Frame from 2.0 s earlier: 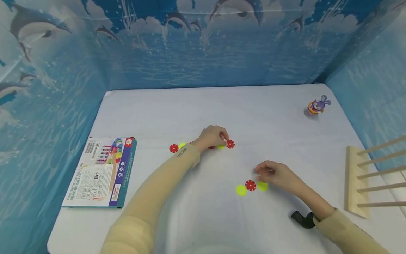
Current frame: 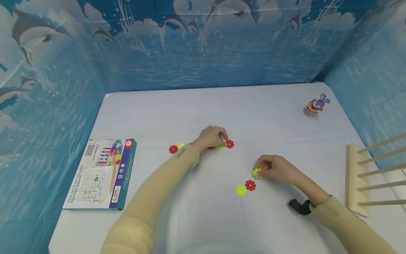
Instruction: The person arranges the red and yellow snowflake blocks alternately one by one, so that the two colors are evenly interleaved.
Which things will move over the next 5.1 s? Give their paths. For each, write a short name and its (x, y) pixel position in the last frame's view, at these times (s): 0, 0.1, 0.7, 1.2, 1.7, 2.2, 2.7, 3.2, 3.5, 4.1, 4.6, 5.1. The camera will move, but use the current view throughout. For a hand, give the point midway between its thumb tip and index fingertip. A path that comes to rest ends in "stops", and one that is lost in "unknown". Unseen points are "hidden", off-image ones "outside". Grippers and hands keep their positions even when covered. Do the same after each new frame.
yellow snowflake block: (257, 173) (254, 166) (240, 143) stops
left hand: (233, 143) (233, 143) (233, 143) (232, 144) (233, 143) (242, 142) stops
right hand: (262, 172) (260, 165) (246, 141) (245, 141) (245, 142) (247, 141) (247, 141) (249, 141) (253, 148) (258, 174) (257, 181) (255, 184)

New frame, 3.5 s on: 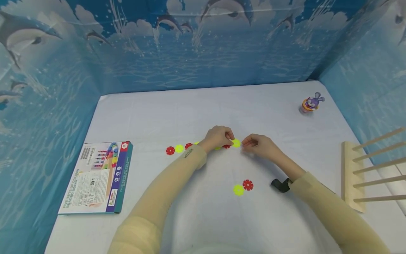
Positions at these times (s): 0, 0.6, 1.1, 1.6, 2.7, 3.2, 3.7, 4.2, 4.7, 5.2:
red snowflake block: (248, 185) (248, 185) (248, 185) (248, 184) (251, 182) (250, 169) (248, 146) (246, 142) stops
right hand: (249, 147) (255, 174) (253, 181) (252, 184) (254, 186) (255, 169) (254, 144) (253, 140) stops

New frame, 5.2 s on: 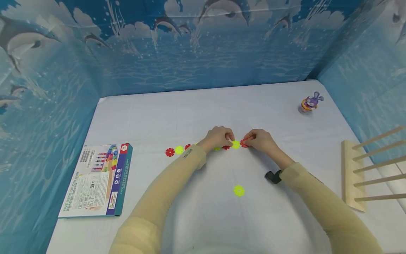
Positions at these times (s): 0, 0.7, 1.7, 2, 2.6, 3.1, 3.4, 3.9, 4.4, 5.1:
yellow snowflake block: (239, 190) (239, 190) (239, 190) (239, 190) (239, 190) (239, 190) (239, 190) (239, 190) (240, 190) (258, 144)
left hand: (239, 143) (240, 141) (248, 142) stops
right hand: (251, 141) (252, 142) (253, 141) (253, 149) (245, 178) (243, 190) (243, 191) (242, 192) (245, 189) (264, 142)

